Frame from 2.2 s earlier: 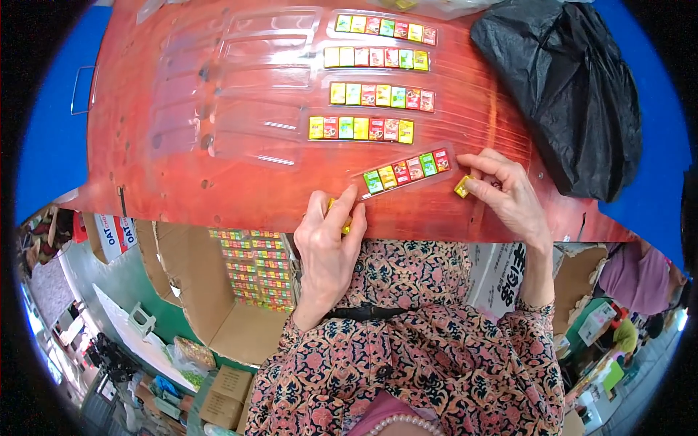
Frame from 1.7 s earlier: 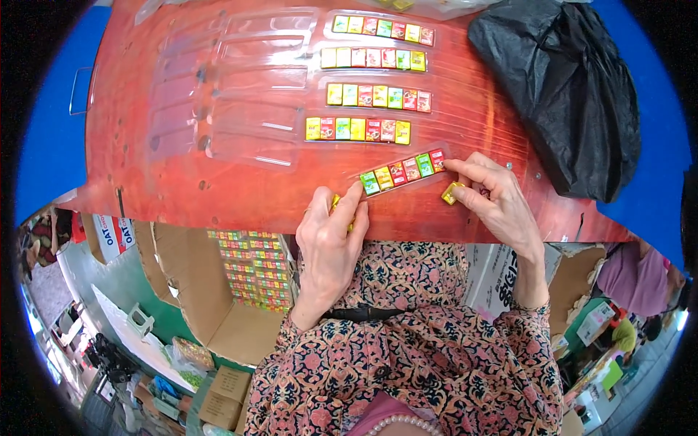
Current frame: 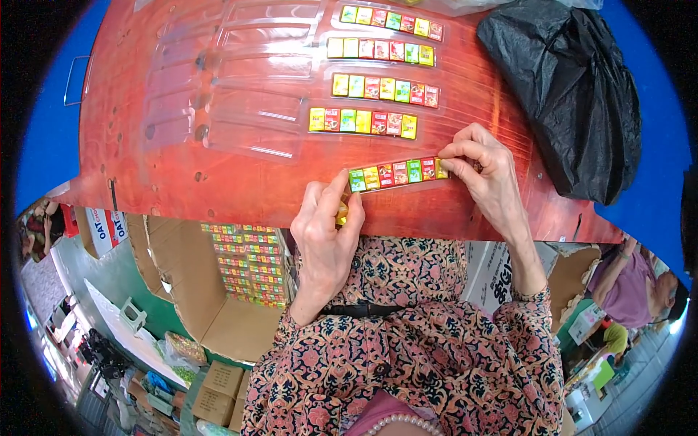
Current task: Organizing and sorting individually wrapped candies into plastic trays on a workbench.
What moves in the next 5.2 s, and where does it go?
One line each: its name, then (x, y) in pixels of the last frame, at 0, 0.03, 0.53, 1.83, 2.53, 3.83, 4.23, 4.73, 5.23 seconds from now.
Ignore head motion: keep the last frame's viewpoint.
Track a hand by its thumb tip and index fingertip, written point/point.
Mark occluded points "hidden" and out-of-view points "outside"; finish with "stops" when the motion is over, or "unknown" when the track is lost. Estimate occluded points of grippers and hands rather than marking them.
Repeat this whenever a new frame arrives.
clear tray with a row of candies: (398, 173) (398, 174) (398, 173) (387, 164) (374, 161) stops
yellow wrapped candy: (442, 168) (442, 168) (440, 166) (431, 166) (422, 165) stops
handful of gold wrapped candies: (341, 213) (342, 213) (341, 213) (323, 205) (286, 209) (291, 216) (291, 217) (246, 175) (223, 156)
red wrapped candy: hidden hidden hidden (461, 180) (417, 143) (302, 176) (283, 160) (279, 3) (275, 14)
left hand: (351, 196)/(344, 173) (352, 196)/(344, 172) (350, 197)/(345, 172) (337, 195)/(339, 178) (265, 186)/(294, 160) (276, 191)/(290, 173) (285, 183)/(297, 174) (220, 158)/(248, 129) (196, 147)/(218, 112)
right hand: (450, 161)/(450, 153) (450, 161)/(450, 153) (454, 168)/(456, 163) (439, 180)/(444, 165) (427, 140)/(416, 122) (307, 164)/(306, 156) (289, 169)/(293, 154) outside (279, 6)/(281, 2)

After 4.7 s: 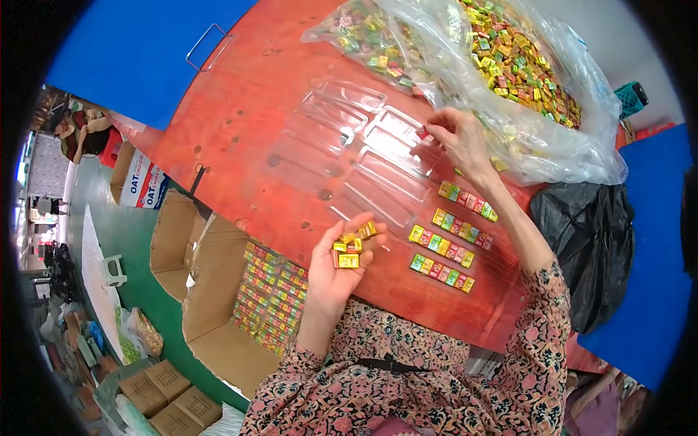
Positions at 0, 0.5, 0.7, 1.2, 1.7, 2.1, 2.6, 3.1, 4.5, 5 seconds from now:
handful of gold wrapped candies: (351, 246) (340, 224) (345, 220) (352, 217) (337, 233) (335, 236) (332, 240) (345, 234) (328, 246) (336, 246)
red wrapped candy: (422, 133) (409, 134) stops
large clear plastic bag of candies: (496, 71) (496, 71) (496, 71) (496, 71) (496, 71) (470, 58) (460, 52) (463, 50) (481, 64) (484, 66)
left hand: (336, 224)/(367, 215) (321, 205)/(350, 190) (325, 200)/(356, 184) (325, 201)/(353, 184) (324, 214)/(344, 202) (320, 220)/(340, 208) (319, 223)/(337, 212) (329, 219)/(348, 207) (318, 229)/(334, 218) (324, 229)/(339, 218)
right hand: (432, 127)/(432, 125) (414, 129)/(415, 125) (415, 129)/(416, 127) (377, 197)/(375, 189) (427, 101)/(423, 88) (430, 79)/(431, 60) (437, 61)/(455, 40) (482, 67)/(482, 70) (451, 82)/(442, 80) (446, 87)/(443, 81)

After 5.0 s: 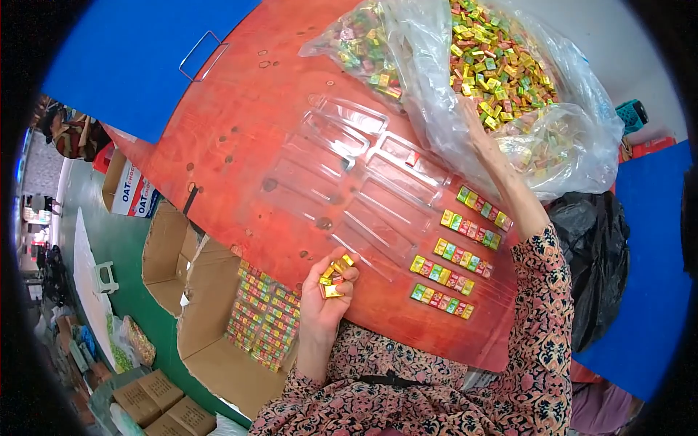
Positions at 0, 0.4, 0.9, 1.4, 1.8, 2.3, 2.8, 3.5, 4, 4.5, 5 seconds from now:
handful of gold wrapped candies: (334, 277) (328, 277) (330, 278) (334, 281) (330, 285) (333, 288) (335, 286) (346, 291) (351, 280) (355, 278) (356, 291)
large clear plastic bag of candies: (483, 87) (472, 88) (465, 89) (474, 91) (484, 108) stops
few red wrapped candies: hidden hidden hidden hidden (455, 90) (461, 94) (468, 100) (425, 178) (399, 243) hidden hidden
left hand: (321, 259)/(336, 249) (316, 259)/(332, 249) (319, 259)/(335, 249) (323, 262)/(340, 251) (319, 267)/(335, 256) (320, 270)/(336, 258) (322, 266)/(341, 255) (333, 271)/(353, 259) (335, 261)/(364, 245) (335, 258)/(367, 245) (342, 261)/(374, 248)
right hand: (443, 108)/(440, 102) (444, 104)/(436, 99) (419, 99)/(420, 102) (414, 102)/(415, 103) (460, 84)/(459, 78) (450, 102)/(447, 95) (472, 105)/(470, 89) (431, 171)/(422, 163) (399, 228)/(395, 228) (388, 256)/(386, 249) (369, 277)/(364, 269)

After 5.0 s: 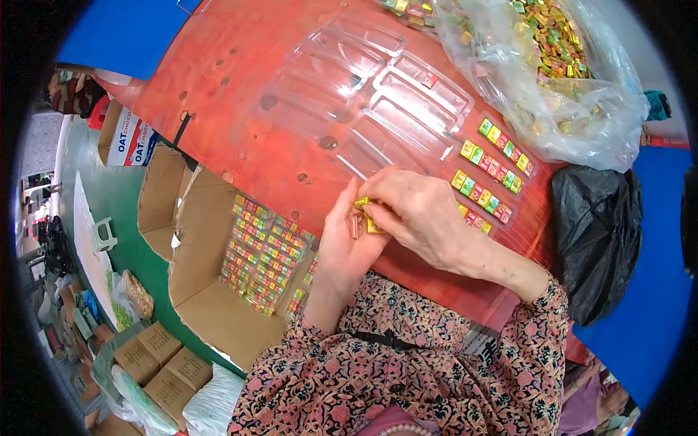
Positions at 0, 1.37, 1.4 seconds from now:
handful of gold wrapped candies: (364, 221) (345, 213) (346, 211)
few red wrapped candies: hidden (486, 79) (511, 76)
yellow wrapped candy: (362, 202) (439, 96) (439, 96)
left hand: (351, 184)/(389, 172) (335, 187)/(353, 185) (336, 186)/(354, 184)
right hand: (381, 205)/(376, 194) (493, 71)/(486, 67) (510, 61)/(504, 59)

